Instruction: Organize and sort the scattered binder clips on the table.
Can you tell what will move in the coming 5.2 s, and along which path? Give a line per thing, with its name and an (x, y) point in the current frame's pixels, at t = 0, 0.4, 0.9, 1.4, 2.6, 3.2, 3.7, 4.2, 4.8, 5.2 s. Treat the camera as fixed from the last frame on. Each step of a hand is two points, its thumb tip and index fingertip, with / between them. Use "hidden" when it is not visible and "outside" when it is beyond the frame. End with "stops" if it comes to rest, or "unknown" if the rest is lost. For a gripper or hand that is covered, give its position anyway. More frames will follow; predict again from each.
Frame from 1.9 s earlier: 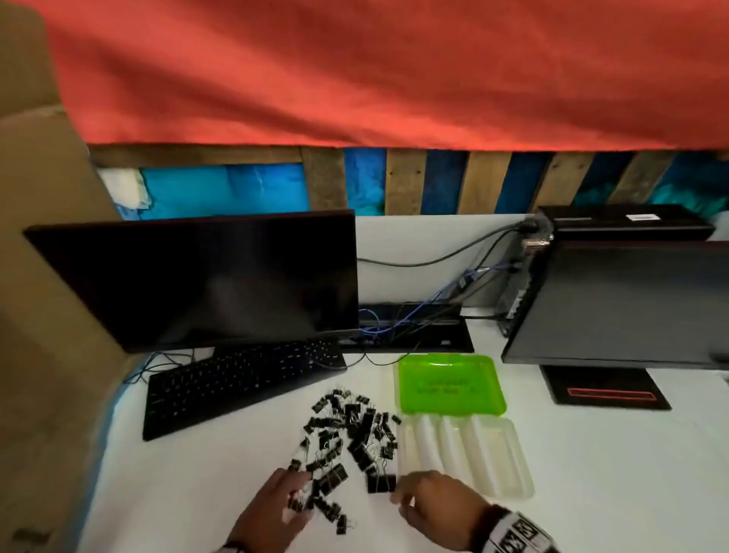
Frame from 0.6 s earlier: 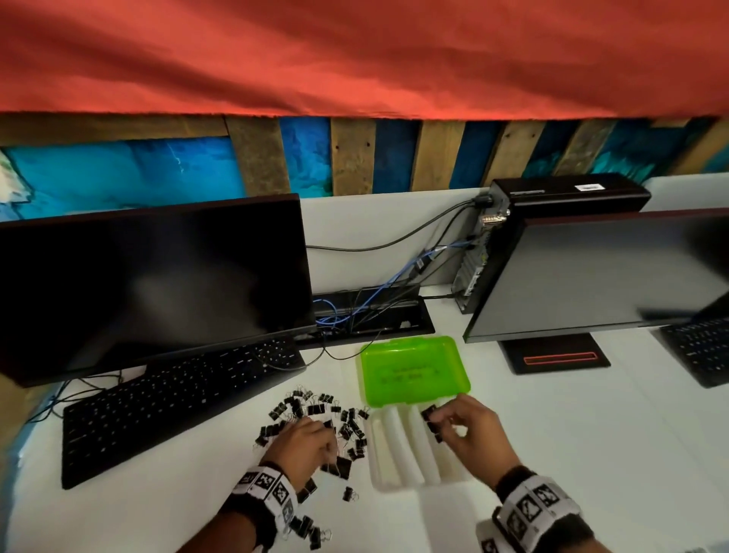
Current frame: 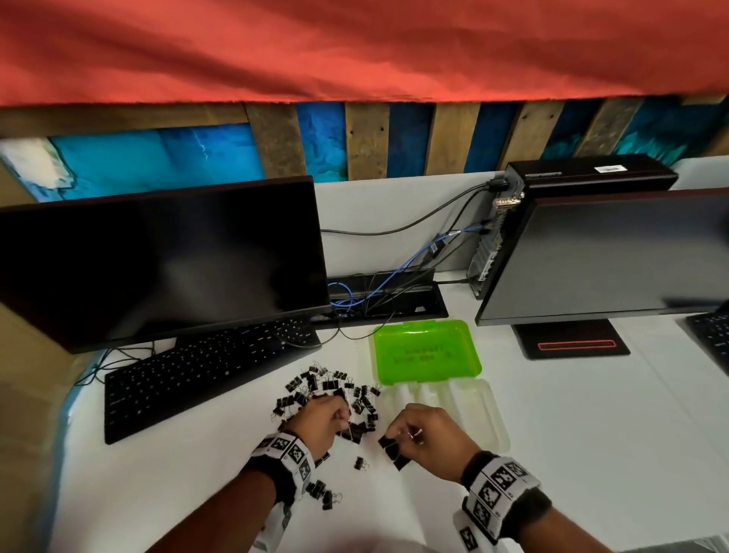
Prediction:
large black binder clip: (394, 452) (413, 502) (428, 513) (428, 513) (439, 511) hidden hidden hidden hidden hidden
large black binder clip: (352, 433) (396, 509) (403, 515) (403, 515) (403, 515) (403, 515) (403, 515) hidden hidden hidden
large black binder clip: (341, 405) (341, 405) (341, 406) (328, 436) (423, 503) hidden hidden hidden hidden hidden
large black binder clip: (312, 462) (312, 462) (312, 462) (312, 462) (312, 462) hidden hidden (405, 509) (398, 511) (398, 511)
left hand: (340, 417)/(344, 422) (392, 496)/(393, 487) (330, 428)/(340, 411) (318, 439)/(323, 439) (387, 519)/(414, 478) (306, 475)/(307, 475) (312, 454)/(314, 451) (390, 500)/(390, 495) (303, 538)/(309, 528) (294, 486)/(298, 463)
right hand: (402, 439)/(388, 439) (413, 491)/(400, 484) (410, 472)/(399, 472) (338, 437)/(333, 423) (454, 502)/(431, 498) (379, 452)/(364, 458) (392, 453)/(380, 453) (420, 512)/(415, 514) (348, 469)/(338, 469) (334, 395)/(323, 373)

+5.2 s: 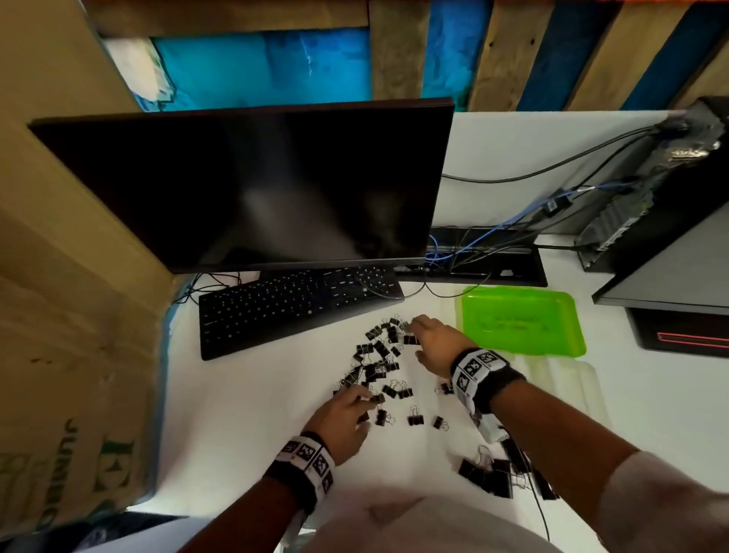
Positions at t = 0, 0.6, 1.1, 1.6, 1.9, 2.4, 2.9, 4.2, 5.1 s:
medium black binder clip: hidden hidden hidden (395, 428) (411, 474) (401, 496) (401, 496) (401, 496) hidden
left hand: (376, 431)/(378, 410) (379, 355)/(385, 342) (374, 343)/(377, 343) (388, 421)/(390, 422) (407, 469)/(407, 462) (385, 461)/(394, 442) (353, 408)/(363, 386) (395, 447)/(396, 435) (375, 382)/(376, 376)
right hand: (420, 352)/(408, 327) (399, 345)/(391, 340) (410, 345)/(402, 343) (426, 383)/(425, 379) (424, 399)/(424, 397) (444, 472)/(429, 471) (432, 404)/(416, 402) (432, 404)/(413, 392) (450, 377)/(436, 367)

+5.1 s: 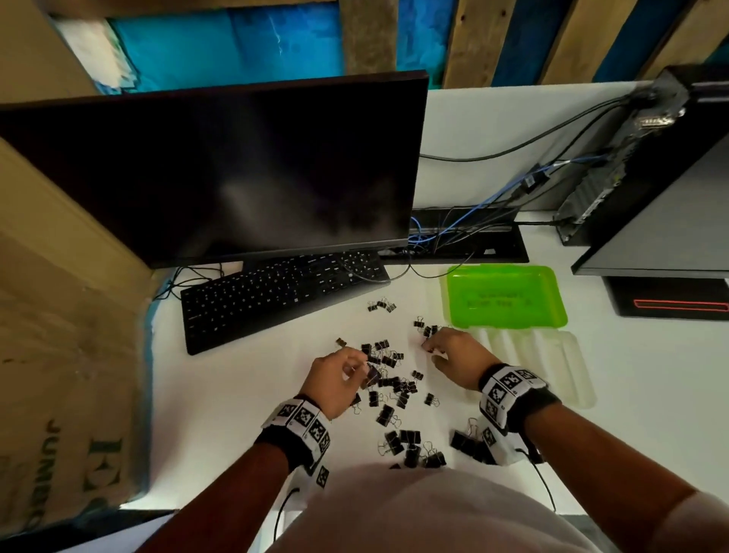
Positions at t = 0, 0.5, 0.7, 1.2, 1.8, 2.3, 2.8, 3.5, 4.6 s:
left hand: (364, 365)/(365, 359) (404, 440)/(405, 422) (379, 406)/(382, 388) (349, 389)/(348, 364) (385, 383)/(382, 337) (356, 352)/(375, 342) (370, 358)/(367, 358) (376, 368)/(382, 360) (385, 390)/(389, 380)
right hand: (438, 355)/(424, 346) (429, 408)/(426, 400) (423, 379)/(417, 382) (443, 355)/(421, 343) (436, 376)/(416, 326) (412, 339)/(382, 323) (399, 332)/(391, 334) (396, 355)/(384, 349) (421, 370)/(412, 368)

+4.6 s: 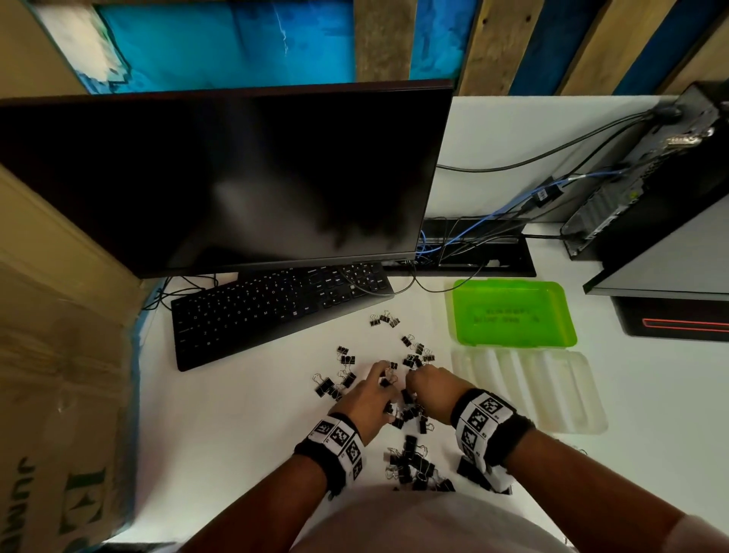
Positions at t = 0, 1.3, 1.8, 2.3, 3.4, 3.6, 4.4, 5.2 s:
left hand: (390, 412)/(393, 401) (312, 449)/(316, 425) (286, 438)/(296, 411) (336, 399)/(334, 373) (384, 378)/(395, 375) (380, 383)/(390, 388) (294, 406)/(303, 405) (288, 422)/(293, 402)
right hand: (428, 391)/(417, 388) (351, 437)/(348, 446) (425, 401)/(412, 417) (434, 424)/(405, 406) (410, 378)/(398, 366) (411, 382)/(404, 380) (395, 384)/(383, 389) (347, 409)/(330, 414)

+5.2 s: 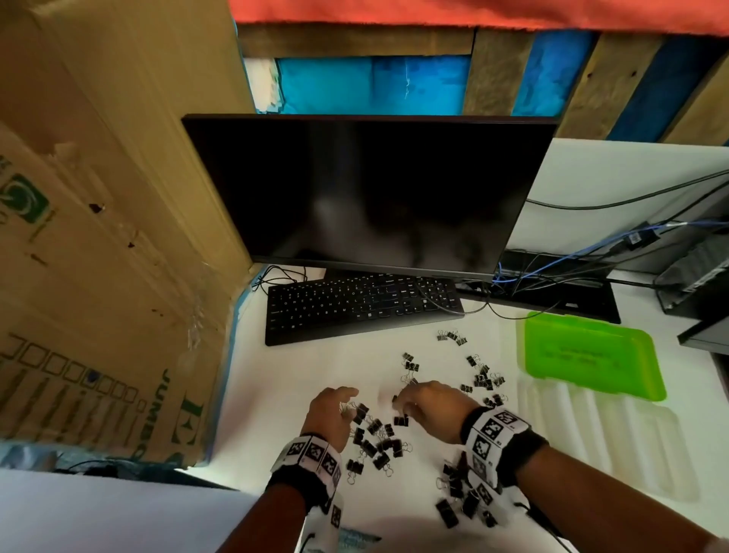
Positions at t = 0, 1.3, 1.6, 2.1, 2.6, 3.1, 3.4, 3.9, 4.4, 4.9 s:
medium black binder clip: hidden (449, 438) (451, 449) (444, 462) stops
left hand: (352, 408)/(359, 391) (433, 428)/(460, 429) (438, 438)/(460, 441) (425, 433)/(452, 428) (432, 433)/(457, 437) (403, 397)/(423, 382) (394, 378)/(414, 371) (392, 390)/(405, 383) (417, 389)/(424, 362) (396, 395)/(401, 381)
right hand: (410, 405)/(393, 407) (491, 450)/(480, 439) (499, 456)/(489, 449) (502, 446)/(489, 446) (510, 448)/(479, 444) (498, 434)/(489, 415) (478, 418)/(467, 411) (442, 411)/(432, 418) (481, 428)/(462, 415) (508, 383)/(484, 368)

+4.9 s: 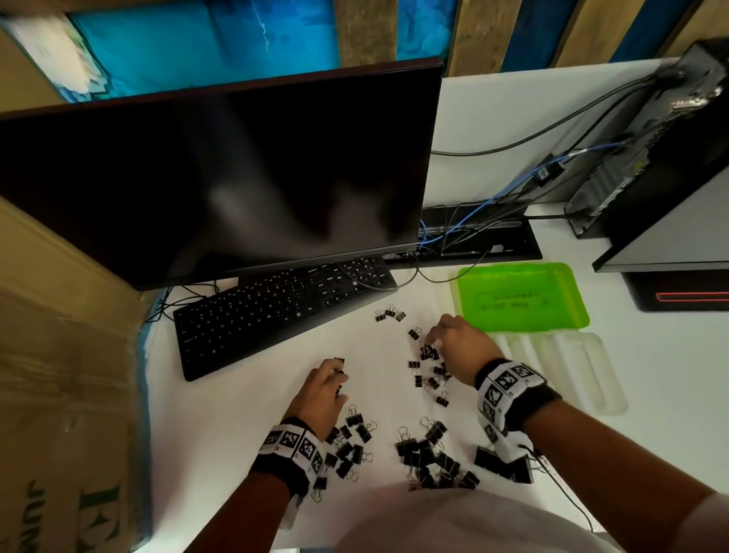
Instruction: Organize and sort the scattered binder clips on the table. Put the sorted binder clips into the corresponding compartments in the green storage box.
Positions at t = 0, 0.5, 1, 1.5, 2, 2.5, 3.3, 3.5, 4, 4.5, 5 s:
bunch of small black binder clips: (432, 363) (432, 363) (426, 359) (411, 363) (409, 363) (485, 362) (486, 386) stops
bunch of small black binder clips: hidden hidden hidden hidden (412, 336) (421, 366) (492, 361) (502, 370) hidden hidden hidden
left hand: (345, 393)/(348, 376) (346, 376)/(343, 384) (381, 345)/(406, 325) (390, 341)/(406, 304) (413, 370)/(419, 316) (427, 377)/(438, 344) (511, 369)/(510, 363) (512, 369)/(512, 368) (406, 337)/(434, 315) (379, 356)/(403, 332) (408, 389)/(415, 378)
right hand: (450, 353)/(426, 342) (444, 395)/(431, 390) (451, 392)/(436, 340) (432, 378)/(425, 340) (430, 374)/(420, 366) (488, 361)/(480, 355) (529, 381)/(512, 359) (534, 394)/(517, 366) (506, 385)/(482, 373) (410, 392)/(400, 353) (449, 363)/(440, 364)

